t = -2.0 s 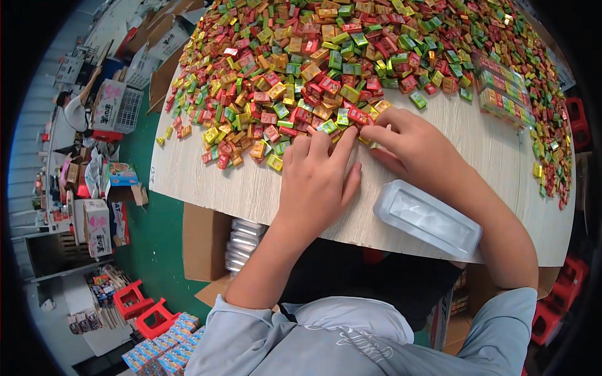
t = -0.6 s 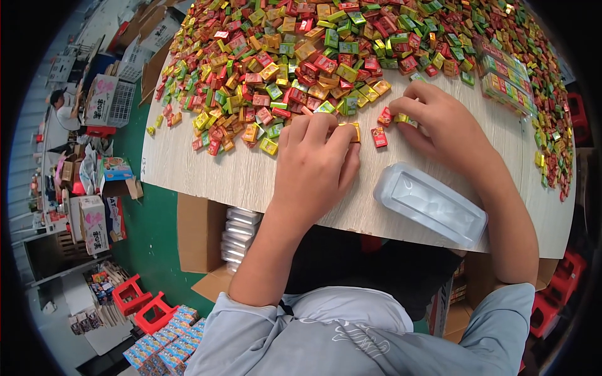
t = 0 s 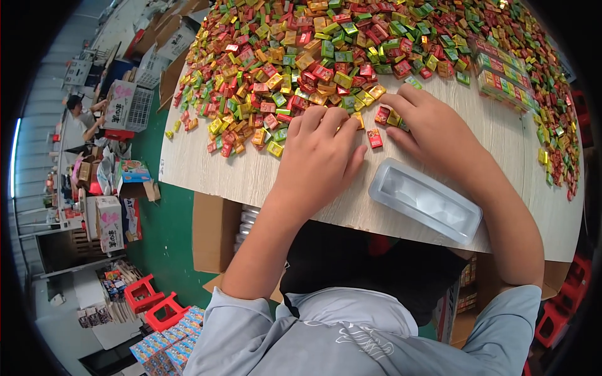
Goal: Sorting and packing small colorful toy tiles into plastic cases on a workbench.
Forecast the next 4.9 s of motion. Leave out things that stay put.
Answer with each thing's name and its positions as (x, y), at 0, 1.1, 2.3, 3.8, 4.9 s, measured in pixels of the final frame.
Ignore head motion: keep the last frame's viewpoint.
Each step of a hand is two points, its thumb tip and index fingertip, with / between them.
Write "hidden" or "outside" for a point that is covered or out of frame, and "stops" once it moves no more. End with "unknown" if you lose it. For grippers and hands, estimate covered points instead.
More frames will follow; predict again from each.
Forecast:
row of colorful toy tiles: hidden (398, 126) (394, 128) (439, 133) (440, 136)
orange toy tile: hidden hidden (427, 132) (460, 143) (460, 142)
left hand: (358, 148)/(354, 123) (367, 159)/(378, 140) (357, 150)/(369, 125) (397, 136)/(407, 121) (417, 141)/(425, 120)
right hand: (392, 130)/(383, 100) (405, 99)/(393, 82) (437, 115)/(428, 106) (463, 153)/(468, 127) (455, 155)/(458, 133)

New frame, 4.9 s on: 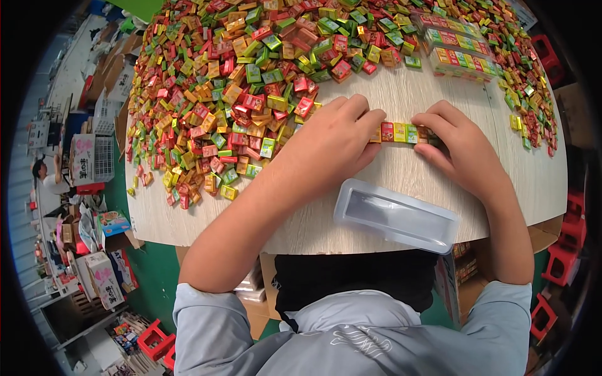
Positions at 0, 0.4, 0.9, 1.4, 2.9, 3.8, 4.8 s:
row of colorful toy tiles: (399, 133) (398, 137) (401, 138) (405, 135) (420, 130) (415, 133) (394, 138)
orange toy tile: (422, 134) (421, 138) (424, 140) (427, 132) (414, 103) stops
left hand: (375, 145)/(379, 120) (380, 150)/(382, 125) (379, 149)/(381, 124) (382, 146)/(376, 128) (394, 147)/(388, 127) (390, 142)/(382, 125) (373, 150)/(379, 126)
right hand: (420, 148)/(418, 124) (419, 152)/(414, 126) (422, 154)/(415, 125) (425, 145)/(421, 123) (450, 91)/(439, 78) (330, 18)/(318, 11) (442, 137)/(418, 129)

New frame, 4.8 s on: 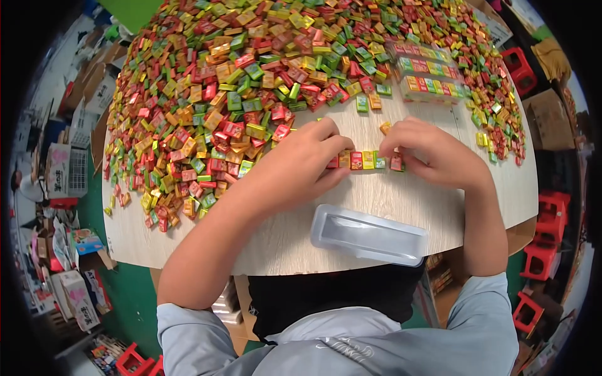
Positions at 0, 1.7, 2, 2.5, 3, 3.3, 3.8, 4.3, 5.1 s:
row of colorful toy tiles: (363, 161) (361, 159) (359, 157) (358, 147) (366, 144) (365, 142) (381, 182) (361, 212) (361, 203)
clear plastic case: (370, 235) (370, 235) (370, 235) (370, 235) (370, 235) (370, 235) (370, 235) (370, 235) (362, 224)
left hand: (343, 174)/(349, 151) (339, 171)/(343, 150) (340, 168)/(342, 148) (339, 161)/(335, 144) (351, 159)/(352, 140) (352, 158)/(355, 140) (362, 207)/(376, 185) (349, 229)/(360, 212) (352, 224)/(362, 186)
right hand: (409, 159)/(386, 152) (384, 172)/(382, 149) (376, 168)/(382, 148) (371, 161)/(376, 141) (372, 161)/(370, 137) (375, 154)/(372, 131) (399, 214)/(406, 182) (383, 240)/(393, 216) (363, 245)/(375, 202)

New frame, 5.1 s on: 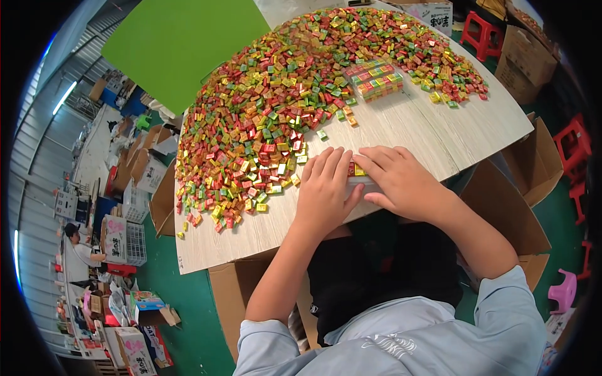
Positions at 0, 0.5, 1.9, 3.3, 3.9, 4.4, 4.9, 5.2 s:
row of colorful toy tiles: (358, 169) (357, 175) (362, 174) (396, 102) stops
clear plastic case: (359, 177) (357, 179) (362, 177) (397, 103) stops
orange toy tile: (352, 120) (352, 120) (352, 120) (337, 128) hidden hidden (349, 130) (349, 129)
green toy tile: (322, 134) (322, 134) (322, 134) (322, 134) (323, 135) (326, 135) (342, 134) (341, 133)
left hand: (358, 185)/(348, 153) (354, 189)/(346, 161) (364, 187)/(355, 157) (317, 146)/(321, 138) (317, 142)/(315, 126) (317, 144)/(312, 126) (326, 152)/(323, 127) (333, 160)/(331, 132)
right hand: (370, 195)/(357, 155) (369, 192)/(360, 162) (375, 182)/(366, 160) (353, 132)/(346, 127) (345, 148)/(330, 135) (346, 148)/(332, 136) (358, 142)/(348, 134) (358, 143)/(347, 134)

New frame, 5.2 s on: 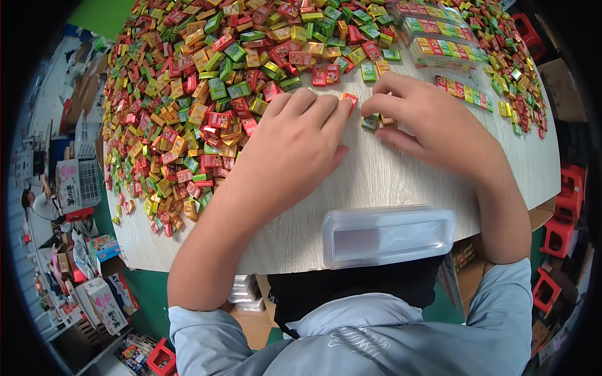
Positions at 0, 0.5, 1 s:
red toy tile: (349, 101) (359, 122) (354, 126)
left hand: (335, 148)/(343, 100) (346, 154)/(354, 118) (345, 141)/(344, 122)

